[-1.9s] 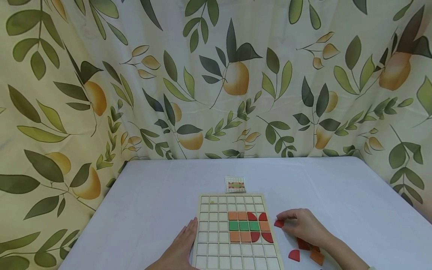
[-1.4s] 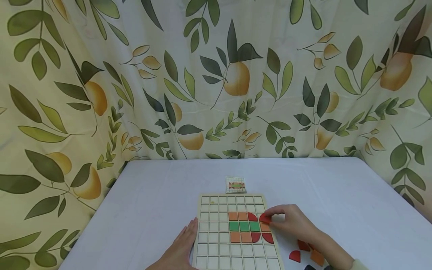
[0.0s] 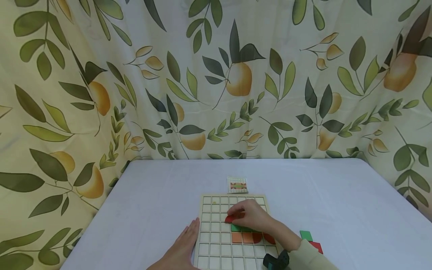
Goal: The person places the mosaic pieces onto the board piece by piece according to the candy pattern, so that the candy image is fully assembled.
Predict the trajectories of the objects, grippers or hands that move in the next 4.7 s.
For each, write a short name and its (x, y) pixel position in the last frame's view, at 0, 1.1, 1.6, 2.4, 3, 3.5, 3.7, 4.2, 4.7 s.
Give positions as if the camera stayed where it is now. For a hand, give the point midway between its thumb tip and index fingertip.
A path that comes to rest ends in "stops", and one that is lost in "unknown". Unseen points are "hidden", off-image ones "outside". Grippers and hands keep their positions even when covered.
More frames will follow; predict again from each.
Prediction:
right hand: (237, 218) (232, 216) (240, 220) (266, 224) (285, 224) (297, 227) (301, 229) (307, 233) (305, 232)

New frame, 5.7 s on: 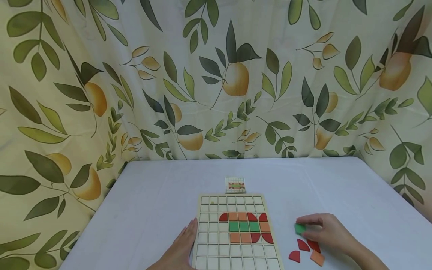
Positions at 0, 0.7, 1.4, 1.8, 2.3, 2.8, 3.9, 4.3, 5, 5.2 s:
green square tile: (300, 229) (282, 226) (268, 225) (256, 225) (248, 224) (239, 224) (228, 226) (226, 226) stops
right hand: (305, 227) (287, 225) (272, 225) (261, 223) (252, 222) (244, 224) (232, 226) (230, 226) stops

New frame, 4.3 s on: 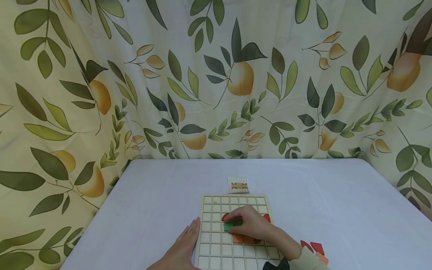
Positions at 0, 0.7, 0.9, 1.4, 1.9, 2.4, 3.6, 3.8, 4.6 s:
red quarter-circle tile: (298, 258) (298, 258) (298, 258) (298, 258) (298, 258) (298, 258) (293, 246) (291, 243) (293, 238)
right hand: (233, 227) (230, 227) (230, 227) (243, 225) (264, 231) (281, 236) (296, 246) (294, 241) (299, 240)

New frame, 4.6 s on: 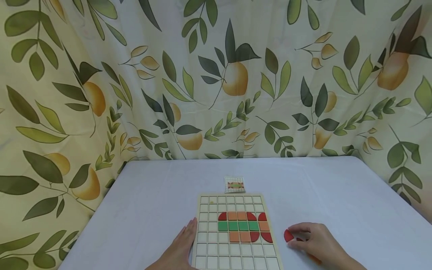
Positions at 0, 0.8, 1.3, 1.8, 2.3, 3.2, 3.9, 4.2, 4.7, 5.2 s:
red quarter-circle tile: (288, 235) (284, 233) (276, 231) (262, 231) (247, 234) (227, 236) (223, 236) stops
right hand: (294, 237) (291, 234) (282, 231) (267, 230) (252, 234) (232, 237) (229, 237) (229, 236) (229, 236) (237, 236)

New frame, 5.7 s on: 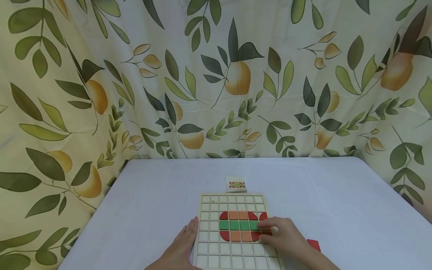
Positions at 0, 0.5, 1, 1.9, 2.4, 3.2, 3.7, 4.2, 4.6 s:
red quarter-circle tile: (303, 243) (303, 243) (303, 243) (303, 244) (297, 238) (271, 226) (259, 222) (248, 218) (241, 215)
right hand: (263, 231) (284, 237) (300, 240) (305, 243) (299, 238) (274, 226) (261, 222) (251, 217) (244, 215)

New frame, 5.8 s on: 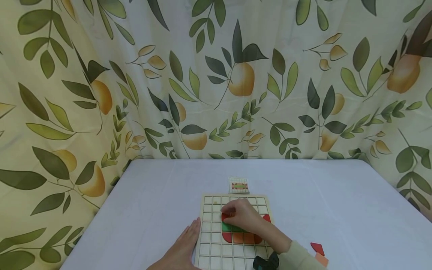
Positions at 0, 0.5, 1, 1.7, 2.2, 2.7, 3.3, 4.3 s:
red quarter-circle tile: (225, 218) (221, 217) (219, 217) stops
right hand: (229, 216) (224, 216) (223, 215) (221, 216) (222, 216) (225, 216) (249, 225) (290, 242)

